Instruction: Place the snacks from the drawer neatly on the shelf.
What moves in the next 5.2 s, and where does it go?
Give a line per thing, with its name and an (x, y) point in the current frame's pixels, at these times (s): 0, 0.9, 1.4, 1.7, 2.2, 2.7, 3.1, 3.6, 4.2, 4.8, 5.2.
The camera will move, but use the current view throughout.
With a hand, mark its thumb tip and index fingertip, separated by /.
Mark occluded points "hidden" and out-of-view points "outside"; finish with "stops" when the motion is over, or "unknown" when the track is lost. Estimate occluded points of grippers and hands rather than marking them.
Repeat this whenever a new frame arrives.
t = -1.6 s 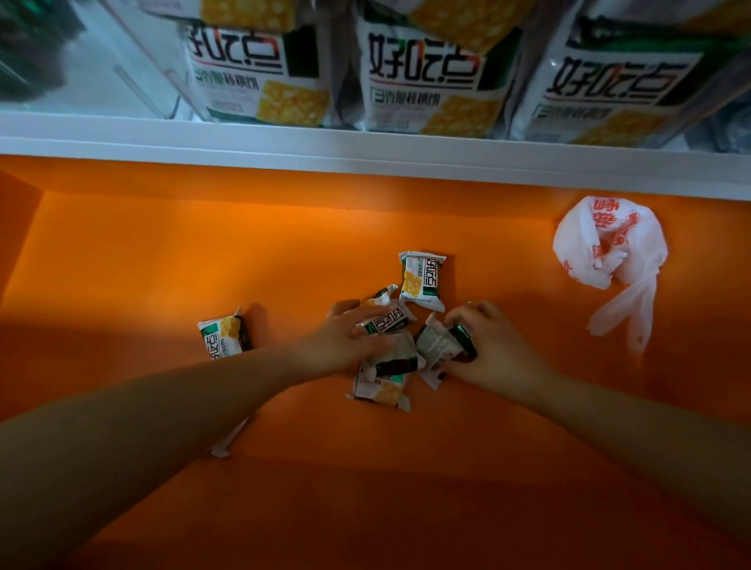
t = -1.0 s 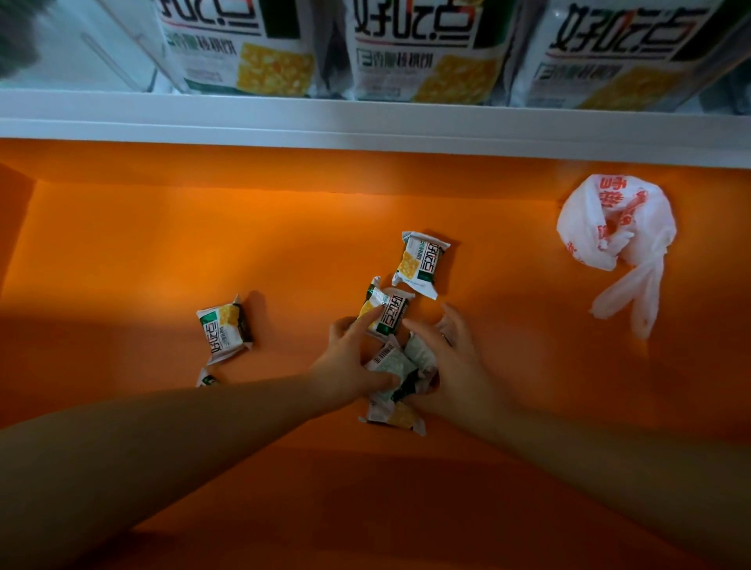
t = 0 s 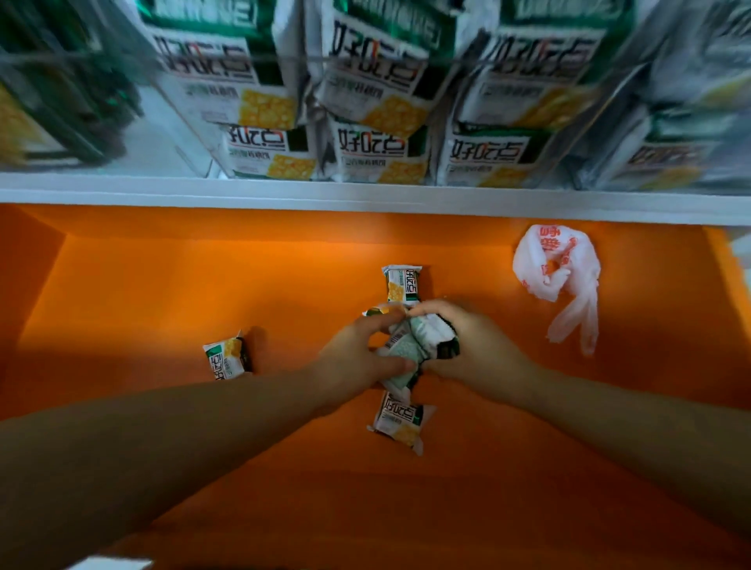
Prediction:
small green-white biscuit packet: (401, 358) hidden outside hidden hidden hidden hidden hidden hidden hidden outside
small green-white biscuit packet: (434, 335) hidden hidden hidden hidden hidden hidden hidden hidden outside outside
small green-white biscuit packet: (399, 326) outside outside stops
small green-white biscuit packet: (377, 313) hidden hidden hidden hidden hidden hidden hidden hidden outside outside

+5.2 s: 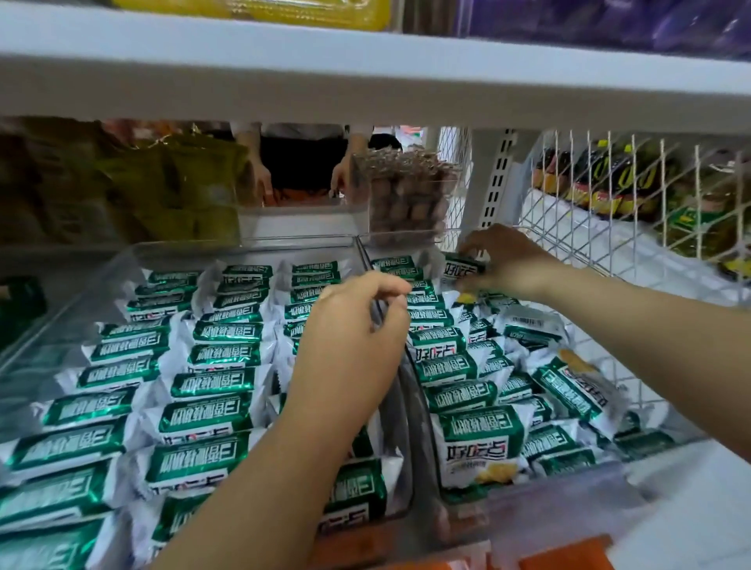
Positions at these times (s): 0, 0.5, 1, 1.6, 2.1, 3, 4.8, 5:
small green-white biscuit packet: (517, 288) (455, 260) (455, 260) (455, 260) (455, 260) (455, 260) hidden hidden
small green-white biscuit packet: (528, 326) (528, 326) (522, 320) (499, 322) (476, 300) (466, 297) hidden hidden
small green-white biscuit packet: (577, 388) (577, 388) (577, 388) (577, 388) (577, 388) (492, 307) hidden hidden
right hand: (449, 288)/(455, 253) (461, 266)/(456, 228) (513, 332)/(515, 308) (490, 324)/(478, 292) (498, 300)/(482, 266) (485, 289)/(496, 279) unknown

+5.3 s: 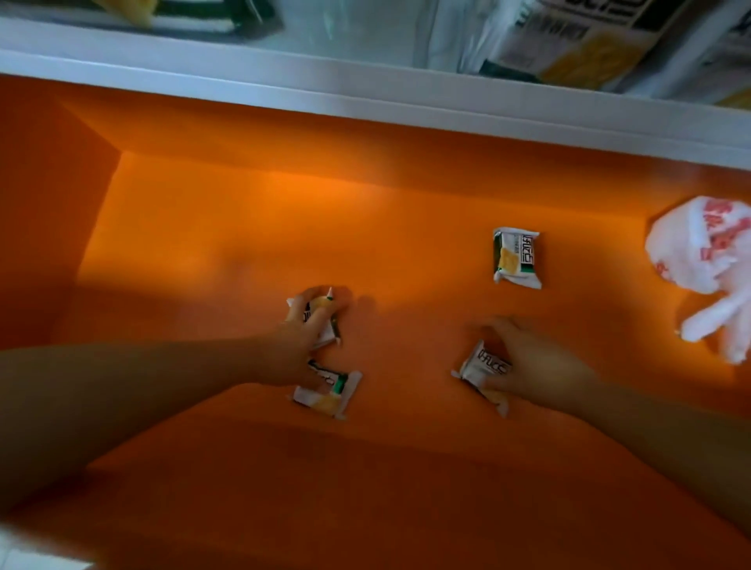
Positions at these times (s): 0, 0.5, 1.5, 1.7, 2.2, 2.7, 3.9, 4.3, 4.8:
small green-white biscuit packet: (516, 256) (512, 250) (511, 266) (553, 263) hidden hidden hidden hidden hidden
small green-white biscuit packet: (483, 373) (493, 325) (504, 318) (550, 324) hidden hidden hidden hidden hidden
small green-white biscuit packet: (315, 319) (388, 278) (412, 269) (456, 265) hidden hidden hidden hidden hidden
small green-white biscuit packet: (327, 390) (405, 339) (415, 314) (462, 321) hidden hidden hidden hidden hidden
left hand: (328, 384)/(347, 293) (398, 362)/(420, 300) (420, 326)/(424, 284) (463, 340)/(470, 282) unknown
right hand: (475, 379)/(470, 318) (495, 344)/(486, 256) (503, 344)/(494, 284) (545, 362)/(530, 280) unknown

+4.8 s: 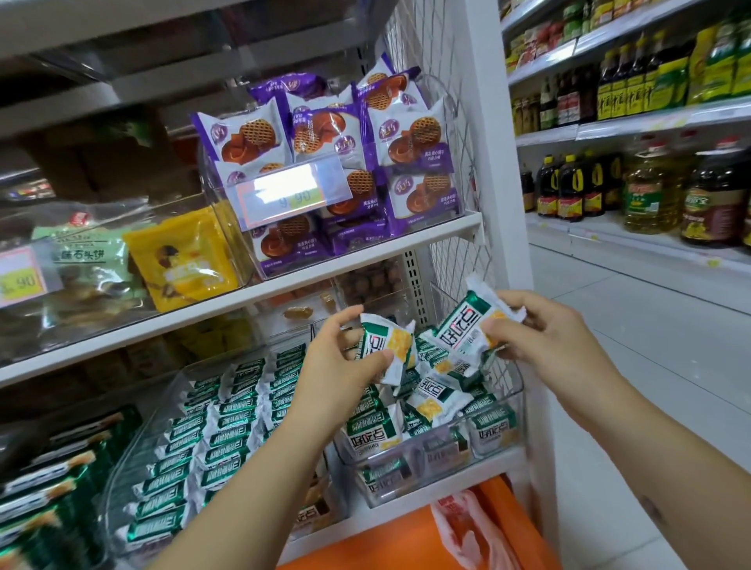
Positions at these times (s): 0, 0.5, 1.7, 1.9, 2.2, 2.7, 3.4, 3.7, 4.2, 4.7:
small green-white biscuit packet: (437, 350) hidden hidden hidden hidden (442, 367) (460, 360) (424, 366) (397, 371) (405, 409)
small green-white biscuit packet: (437, 401) (437, 401) (437, 366) (426, 370) (406, 361) (395, 347) (416, 382) (401, 380) hidden hidden
small green-white biscuit packet: (385, 347) (419, 357) (406, 360) (395, 342) (390, 347) hidden hidden hidden hidden hidden
small green-white biscuit packet: (475, 323) (442, 349) hidden hidden hidden hidden hidden hidden hidden hidden
left hand: (398, 348)/(369, 300) (431, 358)/(407, 307) (415, 375)/(409, 339) (415, 349)/(414, 316) (408, 356)/(409, 334) (398, 344)/(392, 328) (419, 384)/(405, 366) (409, 344)/(408, 320) (388, 392)/(387, 361) (369, 436)/(364, 415)
right hand: (479, 323)/(475, 303) (437, 348)/(435, 336) (455, 349)/(435, 353) (441, 352)/(424, 357) (429, 339)/(412, 329) (443, 384)/(443, 338) (456, 373)/(436, 339) (434, 376)/(405, 353) (405, 384)/(400, 354) (406, 416)/(388, 392)

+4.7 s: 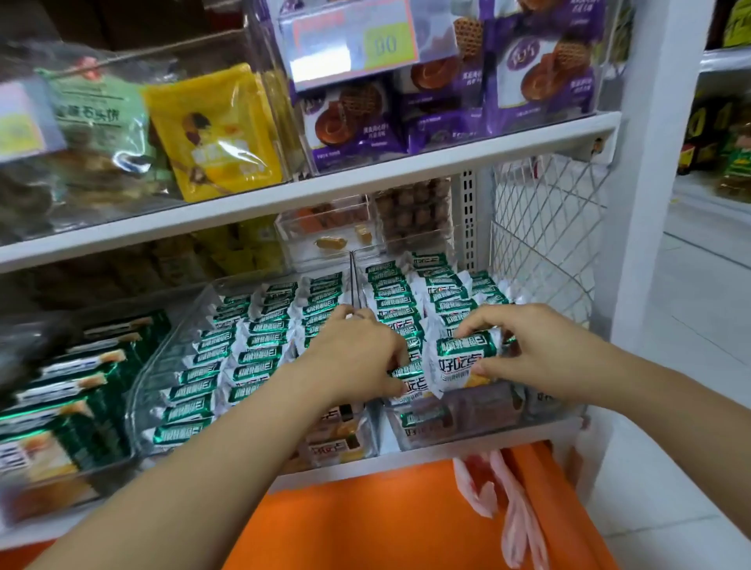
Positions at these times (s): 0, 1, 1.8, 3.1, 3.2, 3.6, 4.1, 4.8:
small green-white biscuit packet: (462, 358) (412, 380) (412, 385) hidden hidden hidden hidden hidden
left hand: (411, 381)/(407, 357) (412, 358)/(415, 330) (405, 362)/(403, 316) (203, 421)/(246, 368) (229, 409)/(248, 368) (224, 366)/(243, 337) (225, 360)/(241, 336) (192, 340)/(216, 334)
right hand: (462, 366)/(446, 337) (423, 375)/(407, 365) (408, 339)/(400, 306) (266, 350)/(301, 316) (261, 359)/(299, 327) (282, 327)/(314, 308) (294, 303)/(323, 309) (206, 391)/(209, 359)

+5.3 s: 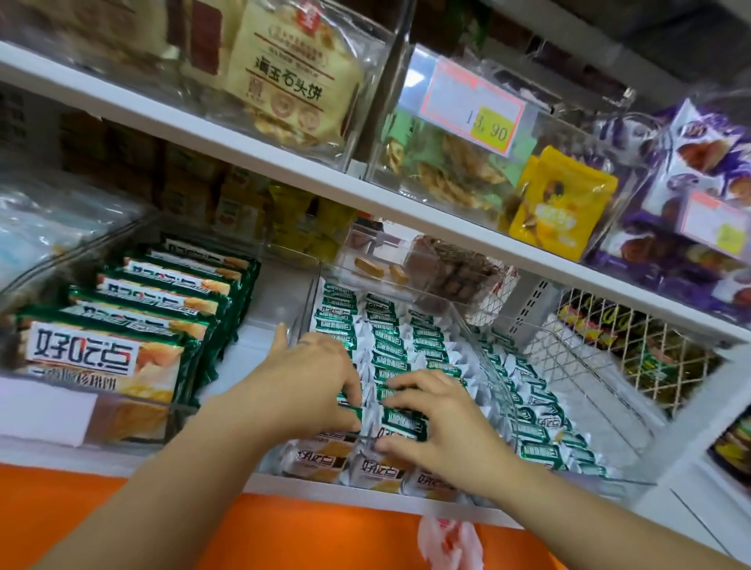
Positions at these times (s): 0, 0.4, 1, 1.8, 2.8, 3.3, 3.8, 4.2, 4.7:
left hand: (366, 416)/(361, 400) (361, 413)/(362, 396) (357, 360)/(364, 341) (333, 338)/(341, 323) (323, 317)/(336, 305) (322, 313)/(333, 296) stops
right hand: (371, 436)/(372, 398) (367, 420)/(369, 416) (386, 407)/(386, 355) (375, 321)/(375, 307) (377, 306)/(382, 304) (343, 302)/(343, 300) (321, 299)/(324, 284) (315, 385)/(317, 330) (317, 411)/(314, 350)

